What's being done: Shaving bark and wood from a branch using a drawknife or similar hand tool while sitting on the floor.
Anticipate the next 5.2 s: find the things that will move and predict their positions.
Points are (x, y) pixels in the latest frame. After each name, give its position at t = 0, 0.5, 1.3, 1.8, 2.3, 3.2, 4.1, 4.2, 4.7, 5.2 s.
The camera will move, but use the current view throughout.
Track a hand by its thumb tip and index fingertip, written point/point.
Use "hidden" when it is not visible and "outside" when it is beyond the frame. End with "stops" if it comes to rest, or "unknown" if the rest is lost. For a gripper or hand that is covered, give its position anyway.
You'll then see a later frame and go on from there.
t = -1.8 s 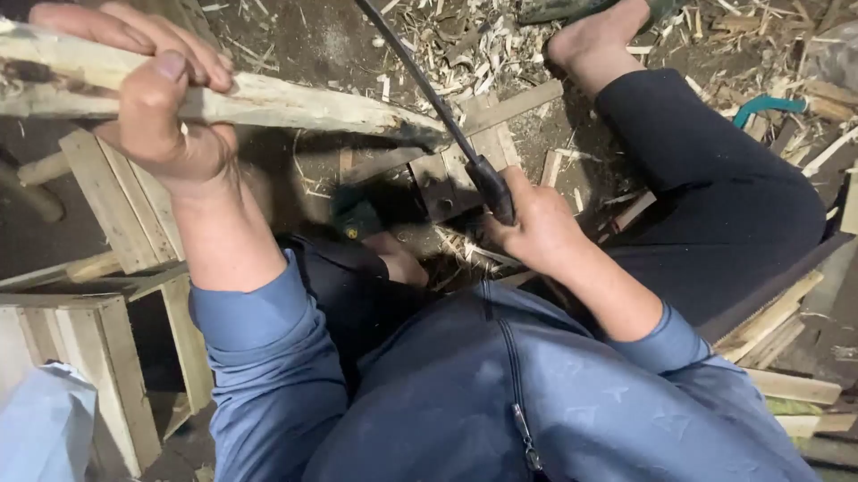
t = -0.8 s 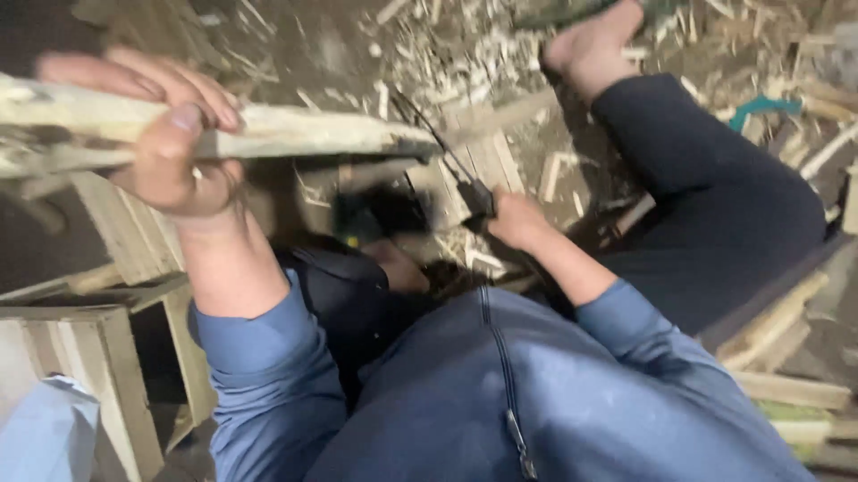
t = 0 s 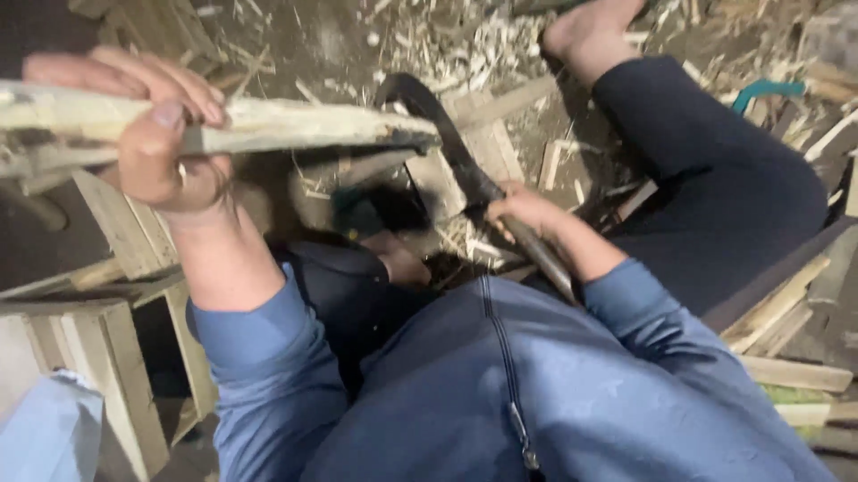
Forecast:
pale peeled wooden branch: (221, 129) (218, 134) (215, 126) (215, 126) (227, 120) (208, 111) (211, 116) (244, 121) (300, 120) (303, 115)
dark hooked billhook knife: (476, 181) (489, 182) (470, 188) (487, 175) (483, 150) (465, 146) (502, 156) (512, 155) (448, 187) (450, 157)
left hand: (151, 102)/(119, 87) (173, 104)/(125, 90) (130, 91)/(100, 92) (130, 98)/(98, 93) (113, 102)/(91, 84) (103, 98)/(69, 68) (172, 92)/(131, 70) (219, 100)/(174, 73) (283, 100)/(254, 87) (249, 95)/(232, 83)
right hand: (493, 220)/(489, 209) (498, 213)/(497, 202) (496, 222)/(489, 209) (500, 214)/(497, 201) (497, 202)/(501, 182) (485, 203)/(496, 178) (501, 190)/(507, 182) (517, 197)/(524, 186) (467, 240)/(469, 198) (475, 203)/(474, 194)

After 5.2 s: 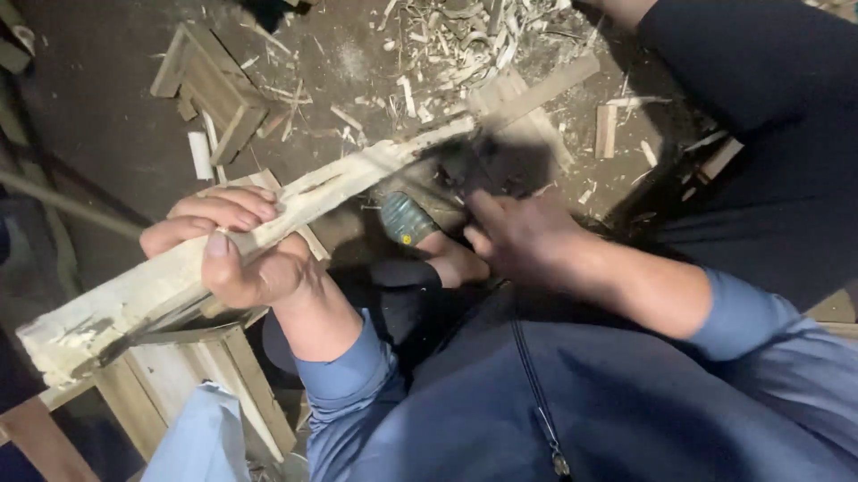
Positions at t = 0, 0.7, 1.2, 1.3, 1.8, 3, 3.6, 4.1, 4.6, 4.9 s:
pale peeled wooden branch: (261, 230) (261, 218) (251, 227) (254, 228) (255, 231) (231, 231) (230, 243) (237, 235) (228, 232) (223, 228)
dark hooked billhook knife: (449, 187) (409, 212) (447, 165) (446, 172) (447, 176) (462, 149) (477, 159) (454, 172) (470, 148) (476, 152)
left hand: (207, 237)/(196, 228) (215, 224)/(191, 220) (218, 229)/(191, 222) (216, 230)/(203, 229) (214, 229)/(200, 226) (210, 221)/(186, 220) (211, 230)/(190, 230) (209, 231)/(188, 231) (196, 235)/(181, 235) (215, 225)/(147, 210)
right hand: (483, 229)/(481, 220) (426, 247)/(416, 182) (468, 200)/(465, 164) (461, 196)/(471, 185) (464, 203)/(461, 180) (480, 178)/(481, 153) (502, 187)/(492, 159) (475, 196)/(473, 178) (487, 166)/(477, 130) (476, 163)/(483, 155)

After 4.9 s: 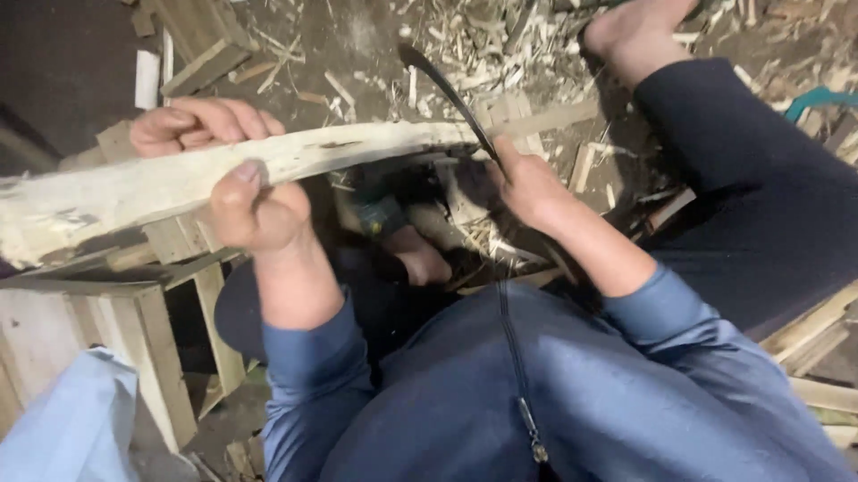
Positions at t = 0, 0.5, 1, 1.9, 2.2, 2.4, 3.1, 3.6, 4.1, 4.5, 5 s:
pale peeled wooden branch: (255, 163) (290, 160) (302, 153) (301, 138) (297, 126) (287, 150) (316, 155) (294, 153) (282, 164) (302, 154) (315, 171)
dark hooked billhook knife: (493, 155) (486, 166) (460, 180) (481, 135) (446, 173) (491, 153) (474, 164) (474, 165) (451, 178) (467, 164) (454, 180)
left hand: (243, 157)/(172, 115) (246, 132)/(220, 135) (243, 123)/(210, 123) (212, 114)/(196, 112) (203, 107)/(178, 95) (210, 127)/(191, 128) (264, 136)/(236, 133) (232, 136)/(207, 130) (212, 146)/(188, 144) (222, 137)/(193, 135) (276, 164)/(233, 155)
right hand: (492, 166)/(498, 159) (477, 211)/(492, 181) (481, 186)/(466, 227) (503, 139)/(481, 167) (467, 162)/(448, 193) (472, 170)/(485, 181) (481, 175)/(470, 219) (480, 201)/(484, 176) (459, 203)/(455, 207) (476, 194)/(477, 182) (472, 212)/(469, 196)

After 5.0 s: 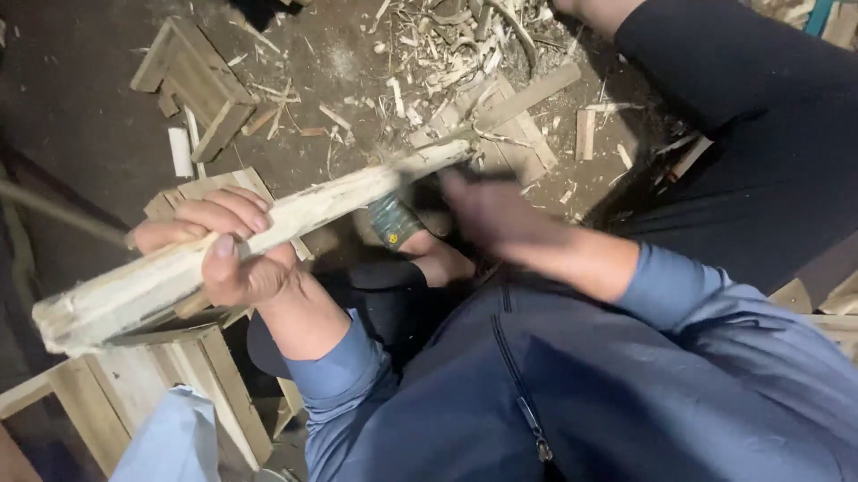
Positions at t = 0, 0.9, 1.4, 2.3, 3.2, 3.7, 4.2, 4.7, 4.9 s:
pale peeled wooden branch: (261, 232) (256, 234) (254, 220) (251, 203) (256, 216) (268, 220) (254, 203) (256, 201) (249, 212)
dark hooked billhook knife: (436, 185) (456, 175) (469, 155) (478, 133) (483, 147) (416, 228) (458, 139) (468, 132) (462, 133)
left hand: (222, 238)/(185, 240) (199, 246)/(168, 248) (197, 214)/(158, 213) (213, 193)/(186, 194) (228, 204)/(204, 201) (227, 205)/(209, 204) (214, 210)/(192, 209) (204, 209)/(195, 204) (205, 212)/(193, 210)
right hand: (460, 213)/(455, 196) (475, 200)/(472, 174) (469, 182)/(483, 170) (485, 157)/(486, 151) (499, 176)/(497, 166) (449, 212)/(441, 233) (459, 189)/(457, 187) (482, 170)/(476, 151) (476, 155)/(469, 173)

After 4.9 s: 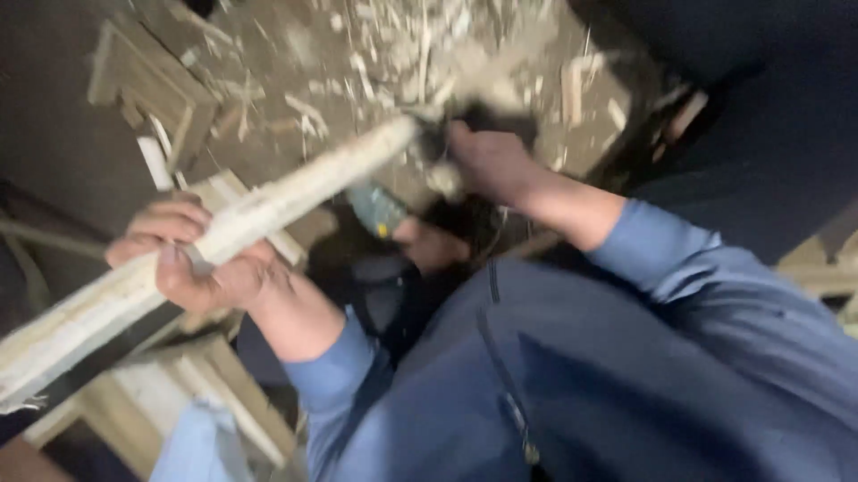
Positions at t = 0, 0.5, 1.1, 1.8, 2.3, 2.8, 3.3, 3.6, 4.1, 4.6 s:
pale peeled wooden branch: (214, 241) (207, 228) (212, 240) (211, 244) (216, 226) (211, 282) (216, 261) (205, 247) (211, 255) (195, 245)
dark hooked billhook knife: (437, 130) (461, 120) (381, 201) (404, 202) (417, 140) (441, 156) (420, 188) (467, 121) (391, 225) (389, 192)
left hand: (168, 247)/(157, 245) (155, 231)/(149, 232) (180, 242)/(164, 236) (115, 278)/(101, 285) (138, 265)/(94, 273) (129, 313)/(55, 318) (108, 305)/(75, 302) (124, 268)/(85, 280) (146, 261)/(139, 263) (129, 256)/(150, 265)
right hand: (452, 152)/(450, 169) (475, 153)/(483, 136) (415, 180)/(431, 214) (440, 208)/(435, 190) (430, 188)/(425, 188) (446, 187)/(433, 163) (447, 193)/(448, 188) (473, 159)/(488, 144) (430, 239)/(422, 234) (417, 210)/(406, 230)

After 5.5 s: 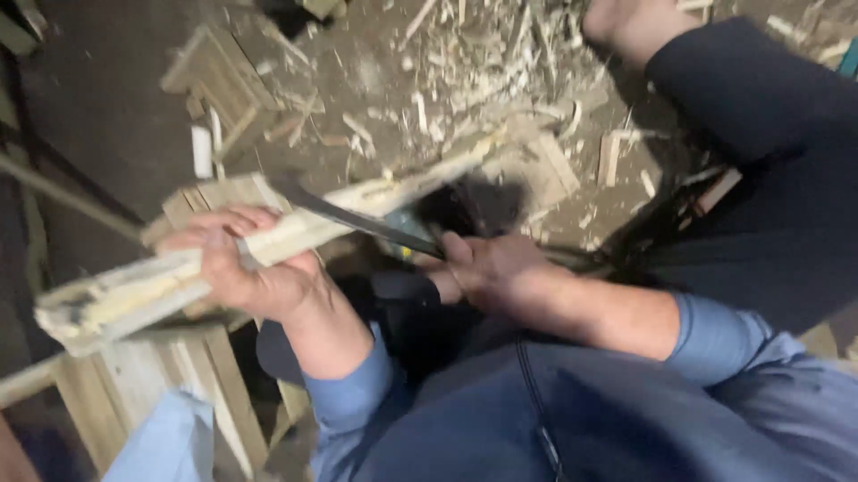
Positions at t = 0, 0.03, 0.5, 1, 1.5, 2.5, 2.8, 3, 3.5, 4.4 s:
pale peeled wooden branch: (261, 245) (260, 238) (262, 242) (263, 244) (252, 224) (222, 252) (213, 261) (204, 259) (206, 258) (225, 243)
dark hooked billhook knife: (426, 248) (419, 246) (454, 198) (466, 196) (466, 198) (511, 172) (506, 183) (495, 171) (507, 174) (511, 184)
left hand: (213, 221)/(198, 228) (212, 218)/(195, 226) (194, 211)/(196, 228) (226, 229)/(222, 241) (229, 217)/(189, 215) (230, 229)/(208, 232) (225, 235)/(205, 237) (223, 229)/(205, 234) (209, 230)/(194, 233) (221, 219)/(201, 223)
right hand: (458, 247)/(461, 240) (457, 225)/(456, 230) (475, 203)/(479, 188) (489, 225)/(489, 214) (502, 232)/(500, 224) (516, 189)/(522, 182) (513, 192)/(515, 184) (500, 196)/(505, 181) (517, 184)/(519, 174) (510, 190)/(515, 189)

